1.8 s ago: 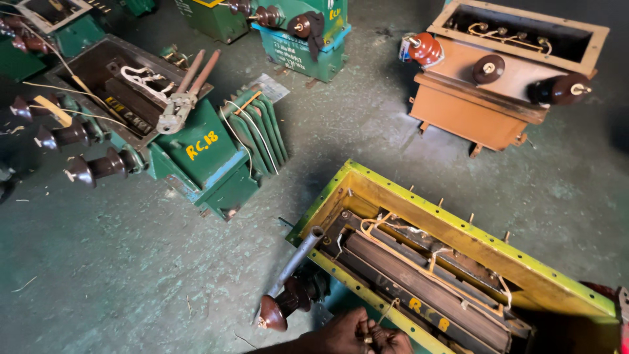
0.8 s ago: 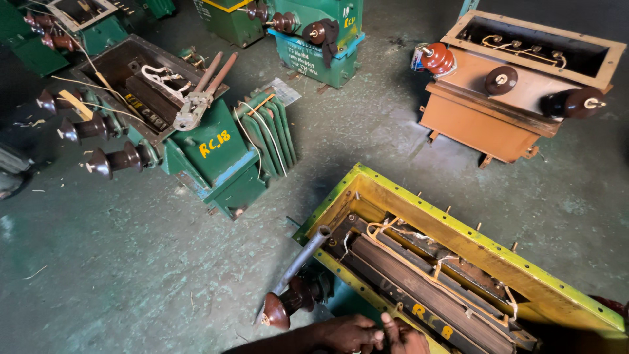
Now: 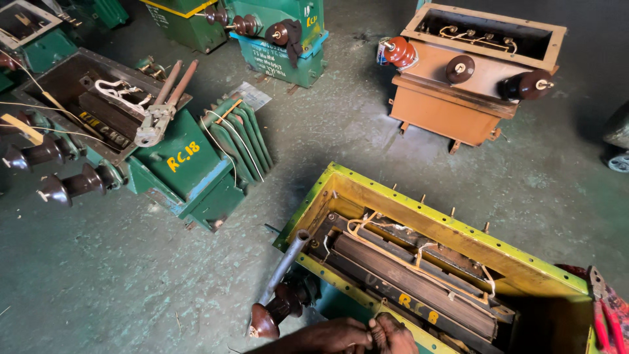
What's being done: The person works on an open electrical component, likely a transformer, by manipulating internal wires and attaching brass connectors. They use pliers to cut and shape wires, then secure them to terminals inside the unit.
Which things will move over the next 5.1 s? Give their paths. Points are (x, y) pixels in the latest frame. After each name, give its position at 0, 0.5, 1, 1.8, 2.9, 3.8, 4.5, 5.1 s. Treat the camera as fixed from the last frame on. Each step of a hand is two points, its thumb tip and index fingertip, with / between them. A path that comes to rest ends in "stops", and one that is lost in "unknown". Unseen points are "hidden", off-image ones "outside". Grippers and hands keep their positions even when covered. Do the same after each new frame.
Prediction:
red-handled pliers: (603, 306) (603, 306) (603, 306) (603, 306) (612, 309) outside outside outside
brass terminal rod: (374, 340) (364, 338) (357, 338) (347, 339) hidden (365, 344) (352, 331) outside
paper-insulated lead wire: (379, 307) (380, 311) (377, 310) (377, 314) (373, 309) (398, 327) (390, 324) (371, 347)
left hand: (364, 351)/(359, 349) (371, 349)/(361, 353) (361, 347)/(354, 346) (351, 344)/(341, 342) (345, 335)/(352, 320) (361, 347)/(369, 340) (351, 337)/(365, 339) outside
right hand: (371, 319)/(376, 320) (373, 326)/(376, 331) (369, 325)/(367, 331) (357, 327)/(364, 350) (593, 327)/(627, 319) outside outside outside

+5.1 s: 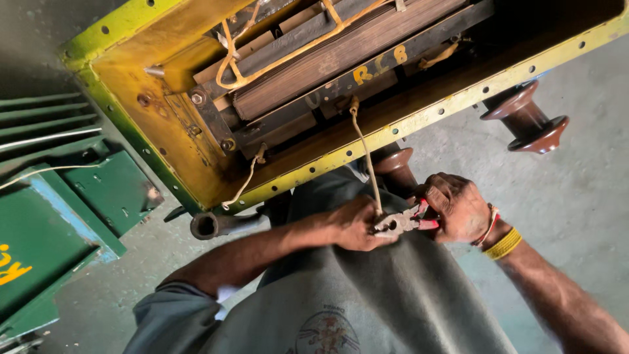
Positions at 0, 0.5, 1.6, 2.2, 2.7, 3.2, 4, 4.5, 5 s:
red-handled pliers: (407, 221) (406, 220) (390, 204) (390, 205) (390, 198) (406, 201) (411, 206) (413, 210) (411, 219)
brass terminal rod: (374, 227) (371, 227) (358, 191) (355, 196) (353, 200) (367, 204) (380, 219) (385, 211) (389, 203)
paper-insulated lead wire: (368, 157) (360, 160) (356, 140) (362, 150) (367, 140) (360, 150) (362, 154) (375, 144) (391, 138)
left hand: (394, 235)/(389, 224) (384, 250)/(380, 239) (373, 196)/(365, 192) (374, 218)/(369, 211) (369, 203)/(366, 196) (380, 222)/(389, 204) (387, 227)/(389, 226) (388, 219)/(393, 212) (385, 212)/(384, 206)
right hand: (424, 226)/(417, 198) (434, 218)/(425, 198) (399, 211)/(412, 192) (406, 194)/(406, 165) (411, 201)/(416, 177) (432, 211)/(421, 179) (430, 209)/(423, 190) (428, 222)/(421, 200) (410, 239)/(414, 220)

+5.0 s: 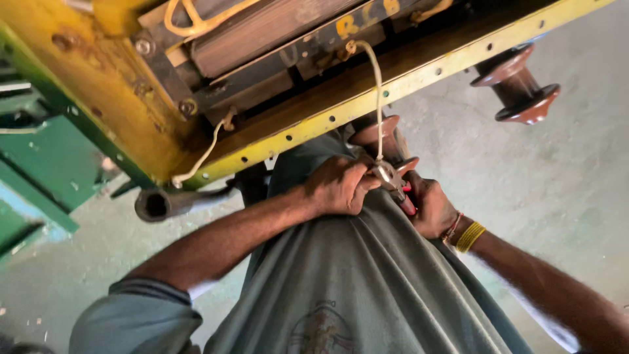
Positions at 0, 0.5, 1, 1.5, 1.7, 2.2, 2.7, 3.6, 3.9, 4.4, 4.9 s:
red-handled pliers: (397, 189) (478, 104) outside outside stops
brass terminal rod: (374, 171) (372, 160) (375, 146) (447, 110) (461, 127) (426, 181) (454, 144) (434, 141) (447, 109) (437, 98) (431, 94)
paper-insulated lead wire: (379, 98) (363, 89) (355, 80) (390, 49) (407, 61) (339, 80) (332, 82) (345, 65) (338, 65) (337, 64) (328, 51)
left hand: (371, 181)/(369, 174) (392, 168)/(388, 152) (404, 167)/(381, 120) (478, 141)/(428, 59) (488, 159)/(455, 86) (419, 178)/(415, 135) (430, 133)/(421, 122) (422, 142)/(438, 108) (433, 119)/(453, 84) (431, 106)/(445, 73) (419, 90)/(425, 65)
right hand: (395, 209)/(399, 189) (455, 133)/(464, 100) outside outside (485, 117)/(443, 107) (441, 179)/(407, 180) (458, 157)/(455, 132) (445, 135)/(415, 165) (450, 114)/(463, 97) (440, 98)/(443, 100) (425, 87)/(406, 113)

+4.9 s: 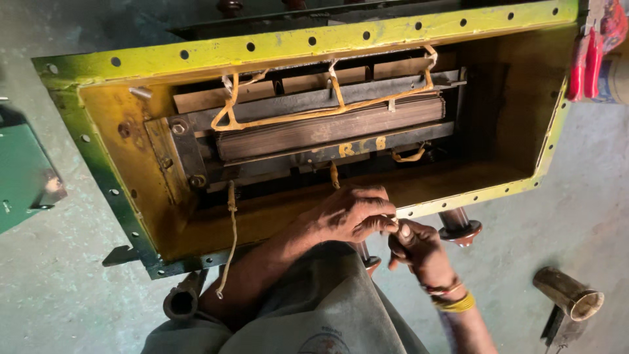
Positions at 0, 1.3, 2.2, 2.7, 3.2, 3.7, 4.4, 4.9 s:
brass terminal rod: (402, 231) (381, 185) (389, 173) (381, 166) (383, 166) (375, 163) (382, 165) (376, 170)
left hand: (396, 229)/(402, 214) (372, 172)/(378, 157) (375, 164)/(380, 144) (371, 155)/(377, 136) (366, 154)/(378, 145) (367, 157)/(379, 148) (376, 158)/(381, 150) (373, 169)/(384, 144)
right hand: (399, 223)/(381, 234) (380, 165)/(367, 182) (387, 160)/(376, 166) (384, 169)/(382, 153) (376, 169)/(388, 150) (382, 170)/(389, 153) (378, 198)/(372, 159) (377, 166)/(374, 156)

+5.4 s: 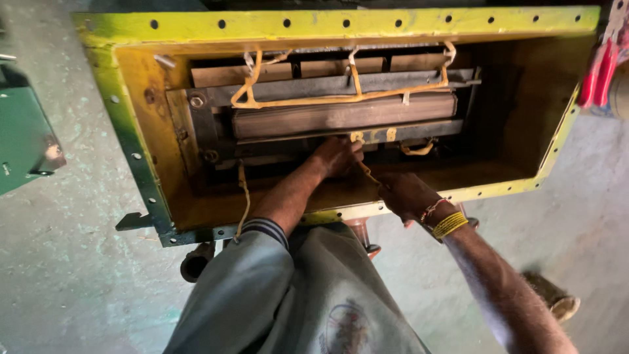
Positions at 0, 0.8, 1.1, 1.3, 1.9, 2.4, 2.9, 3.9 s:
brass terminal rod: (396, 176) (403, 206) (397, 216) (397, 239) (390, 235) stops
brass terminal rod: hidden hidden hidden hidden hidden (220, 266) (234, 256) outside
paper-insulated lead wire: (367, 171) (356, 183) (363, 174) (363, 178) (363, 193) stops
left hand: (356, 165)/(364, 154) (332, 166)/(354, 160) (343, 135)/(357, 121) (396, 104)/(401, 77) (299, 286)/(301, 278) (206, 269)/(191, 270) (234, 262)/(231, 258) outside/(242, 346)
right hand: (383, 190)/(376, 179) (361, 209)/(373, 183) (373, 239)/(394, 192) (376, 227)/(392, 190) (471, 226)/(454, 222) (337, 259)/(337, 256) (308, 290)/(307, 279) outside/(257, 350)

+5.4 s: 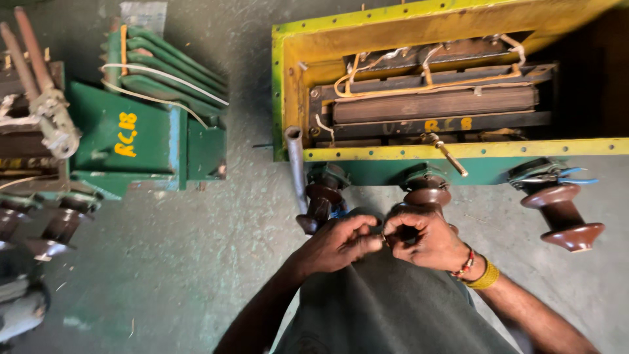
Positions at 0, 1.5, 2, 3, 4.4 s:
brass terminal rod: (378, 237) (374, 227) (387, 238) (367, 186) (359, 145)
paper-insulated lead wire: (322, 125) (322, 125) (322, 125) (322, 125) (334, 135)
small brass nut: hidden (389, 224) (413, 230) (393, 184) (377, 150)
left hand: (375, 250)/(374, 227) (372, 233)/(377, 215) (392, 231)/(397, 232) (370, 179)/(372, 197) (367, 155)/(364, 161)
right hand: (396, 243)/(389, 232) (396, 233)/(395, 208) (421, 237)/(420, 208) (393, 197)/(408, 170) (390, 155)/(391, 147)

